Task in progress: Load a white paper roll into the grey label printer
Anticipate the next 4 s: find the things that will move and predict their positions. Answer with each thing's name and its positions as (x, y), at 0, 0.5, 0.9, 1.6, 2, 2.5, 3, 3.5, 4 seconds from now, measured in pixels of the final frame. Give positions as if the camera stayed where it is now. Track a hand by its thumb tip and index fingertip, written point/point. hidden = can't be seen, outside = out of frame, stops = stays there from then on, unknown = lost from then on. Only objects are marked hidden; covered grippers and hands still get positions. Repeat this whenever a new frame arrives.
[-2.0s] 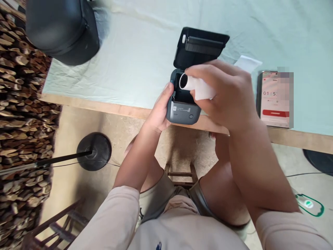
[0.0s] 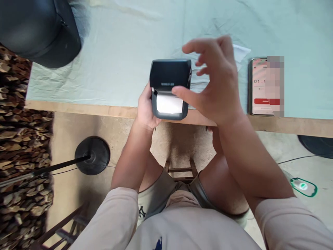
white paper roll with wide black core: (170, 101) (184, 91) (183, 92) (210, 66) (205, 76) (205, 76) (205, 76) (205, 76) hidden
white paper roll with narrow core: (240, 55) (240, 55) (240, 55) (240, 55) (227, 62) (236, 48) (228, 44) (198, 44) (176, 77)
right hand: (179, 87)/(183, 57) (187, 85)/(178, 74) (191, 91)/(179, 79) (203, 77)/(206, 55) (229, 74)/(221, 56) (240, 52)/(241, 33) (233, 40)/(215, 30) (206, 70)/(212, 23) (186, 90)/(182, 77)

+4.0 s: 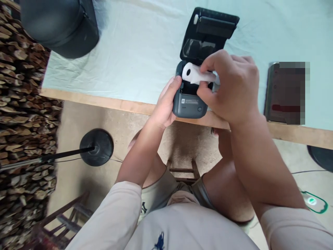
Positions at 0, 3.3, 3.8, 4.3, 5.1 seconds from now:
white paper roll with wide black core: (227, 75) (227, 75) (227, 75) (227, 75) (261, 48)
white paper roll with narrow core: (199, 74) hidden (203, 90) hidden hidden
right hand: (204, 88)/(202, 75) (229, 61)/(224, 60) (215, 92)/(209, 68) unknown

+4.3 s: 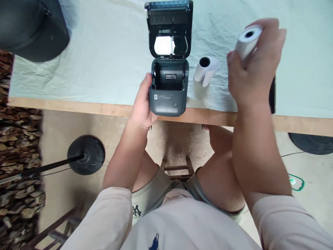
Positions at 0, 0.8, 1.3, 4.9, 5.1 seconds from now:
white paper roll with wide black core: (204, 70) (223, 45) (175, 74) (209, 47) (214, 60)
left hand: (144, 69)/(170, 76) (144, 71)/(172, 80) (155, 76)/(166, 79) unknown

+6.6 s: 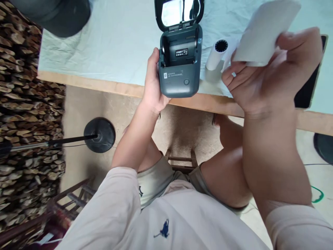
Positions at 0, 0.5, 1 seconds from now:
white paper roll with narrow core: (265, 33) (243, 47) (239, 50)
left hand: (158, 47)/(181, 53) (157, 46)/(181, 49) (158, 41)/(185, 41)
right hand: (270, 44)/(253, 33) (256, 45)/(231, 39) (223, 68)/(243, 26)

